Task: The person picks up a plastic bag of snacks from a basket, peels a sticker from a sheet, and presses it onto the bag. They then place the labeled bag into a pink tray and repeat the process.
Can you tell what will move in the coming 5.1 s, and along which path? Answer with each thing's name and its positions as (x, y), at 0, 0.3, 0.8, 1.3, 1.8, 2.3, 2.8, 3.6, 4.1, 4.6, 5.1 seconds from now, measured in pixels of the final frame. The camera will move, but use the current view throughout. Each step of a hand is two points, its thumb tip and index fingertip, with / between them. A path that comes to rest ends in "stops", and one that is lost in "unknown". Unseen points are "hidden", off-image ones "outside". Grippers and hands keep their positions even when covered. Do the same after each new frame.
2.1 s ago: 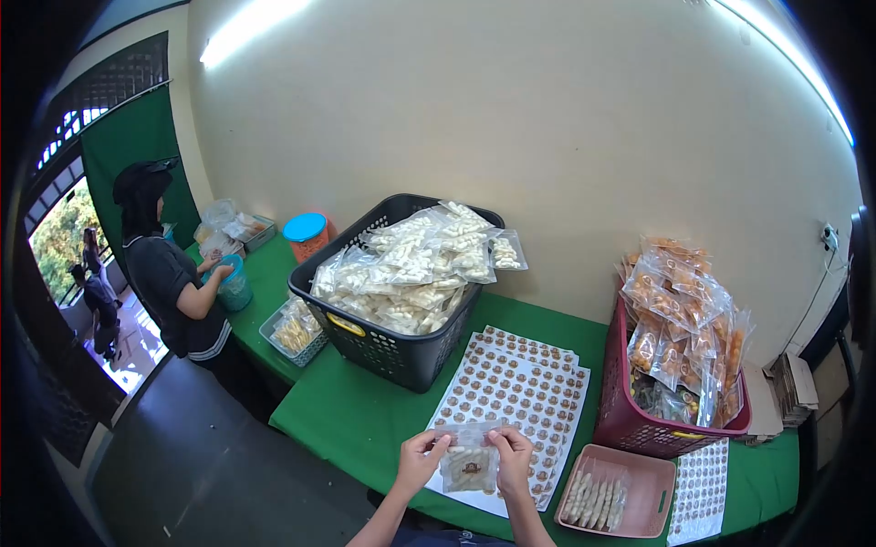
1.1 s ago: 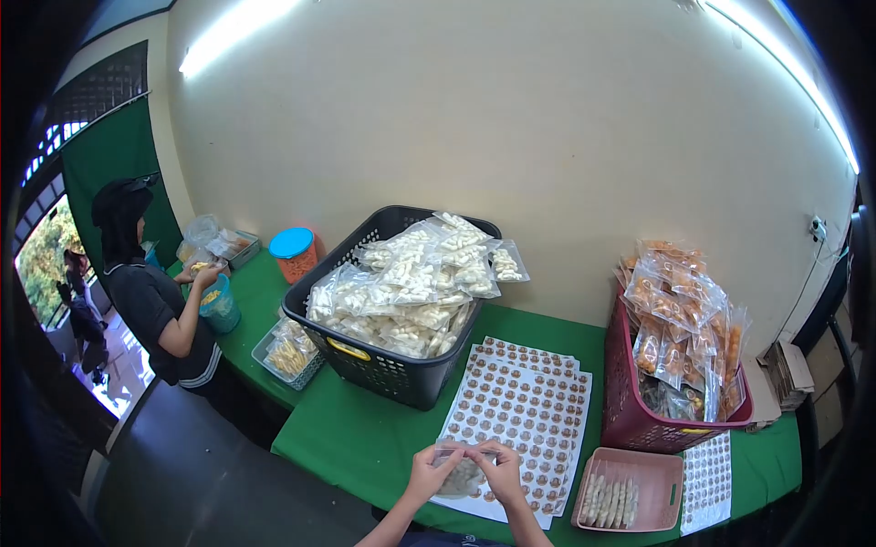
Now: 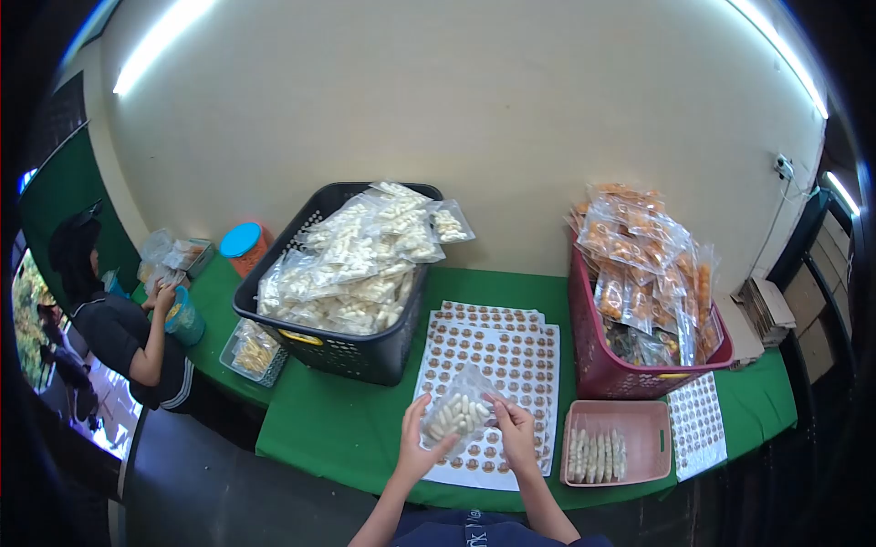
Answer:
clear bag of white snacks: (460, 413) (479, 416) (548, 427) (625, 452) (625, 451) (634, 452) stops
clear bag of white snacks: hidden hidden hidden hidden hidden hidden hidden (390, 277) (373, 421) (434, 437) (468, 443)
left hand: (455, 436)/(433, 401) (474, 445)/(468, 414) (531, 444)/(536, 425) (512, 435)/(510, 420) (487, 434)/(489, 424) (413, 427)/(416, 418) (290, 417)/(294, 409) (292, 425)/(294, 420) (382, 439)/(384, 429) (437, 454)/(439, 446) (469, 457)/(465, 444)
right hand: (494, 406)/(484, 399) (503, 428)/(502, 405) (560, 452)/(565, 432) (629, 457)/(637, 451) (625, 457)/(640, 452) (555, 413)/(555, 409) (364, 320)/(374, 292) (405, 301)/(422, 286) (413, 443)/(413, 425) (459, 458)/(457, 455) (480, 446)/(474, 436)

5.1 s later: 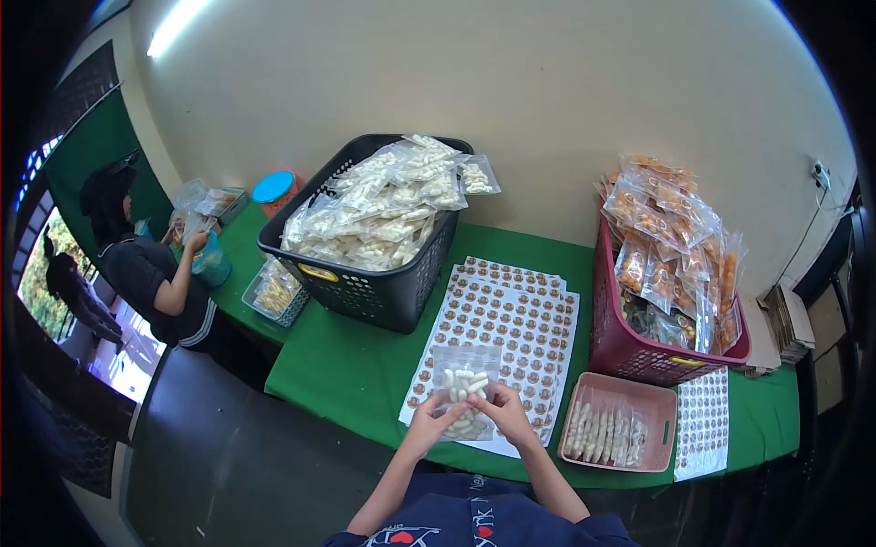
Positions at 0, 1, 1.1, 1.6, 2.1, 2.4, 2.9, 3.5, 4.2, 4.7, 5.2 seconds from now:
clear bag of white snacks: (464, 391) (403, 363) (405, 360) (419, 348) (425, 353) (438, 358) (471, 367) (471, 362) (466, 365) (470, 364) (457, 365)
small round brown sticker: hidden hidden hidden (537, 433) (539, 431) (519, 388) (476, 378) (478, 374) (472, 375) (478, 376) (483, 378)
left hand: (462, 405)/(461, 392) (405, 373)/(402, 361) (408, 371)/(404, 358) (429, 361)/(420, 348) (434, 367)/(424, 352) (436, 365)/(436, 355) (463, 378)/(464, 369) (469, 378)/(466, 363) (467, 381)/(464, 366) (471, 383)/(468, 369) (444, 368)/(456, 368)
right hand: (475, 395)/(471, 386) (532, 438)/(540, 428) (533, 437)/(541, 426) (536, 433)/(538, 431) (536, 430)/(539, 426) (524, 391)/(525, 385) (482, 377)/(491, 366) (484, 376)/(495, 365) (483, 377)/(494, 364) (485, 383)/(493, 374) (489, 382)/(489, 382)

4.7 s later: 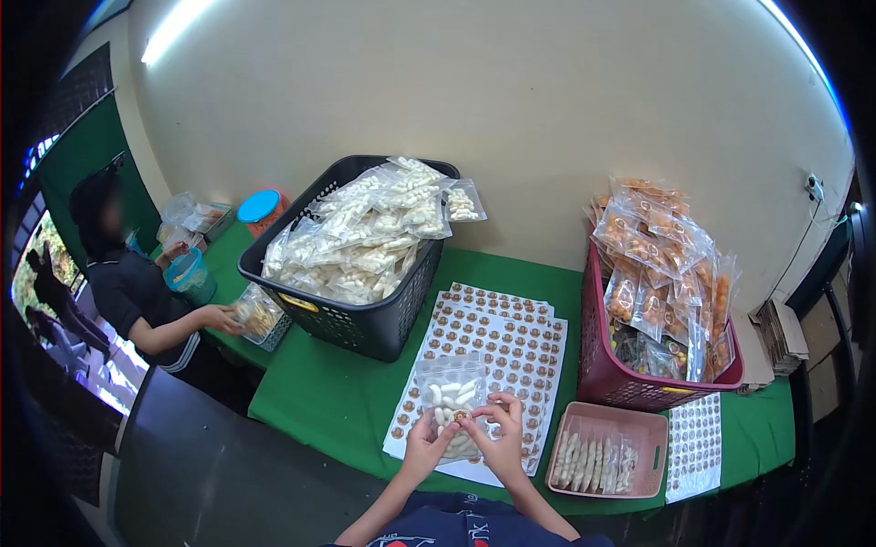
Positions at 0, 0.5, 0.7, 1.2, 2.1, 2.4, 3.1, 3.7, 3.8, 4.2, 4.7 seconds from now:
clear bag of white snacks: (452, 403) (439, 403) (453, 407) (452, 408) (446, 413) (433, 417) (335, 406) (333, 375) (330, 375) (298, 374) (284, 365)
small round brown sticker: (460, 416) (466, 418) (455, 419) (456, 419) (447, 421) (430, 428) (337, 414) (334, 383) (331, 381) (300, 381) (286, 373)
left hand: (453, 423)/(451, 408) (426, 407)/(438, 406) (437, 413)/(449, 411) (437, 415)/(448, 411) (443, 429)/(443, 412) (423, 436)/(424, 420) (329, 410)/(335, 407) (326, 386)/(333, 382) (324, 386)/(331, 381) (298, 388)/(300, 376) (281, 377)/(284, 369)
right hand: (468, 423)/(475, 415) (472, 422)/(472, 422) (462, 423)/(464, 420) (461, 423)/(467, 422) (454, 428)/(479, 401) (432, 432)/(435, 425) (335, 421)/(340, 404) (337, 386)/(341, 381) (335, 383)/(337, 380) (303, 380)/(306, 378) (286, 364)/(288, 365)

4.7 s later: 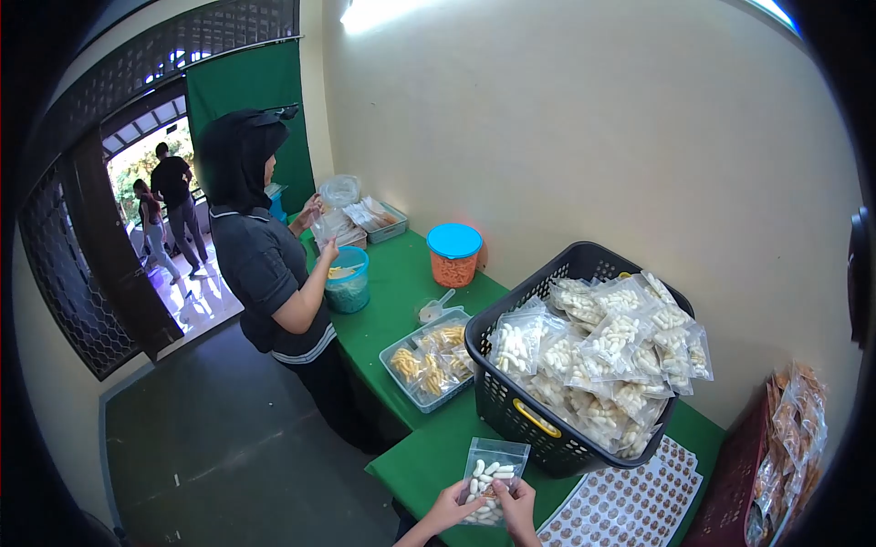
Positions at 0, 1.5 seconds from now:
left hand: (486, 497)/(487, 483) (475, 479)/(477, 474)

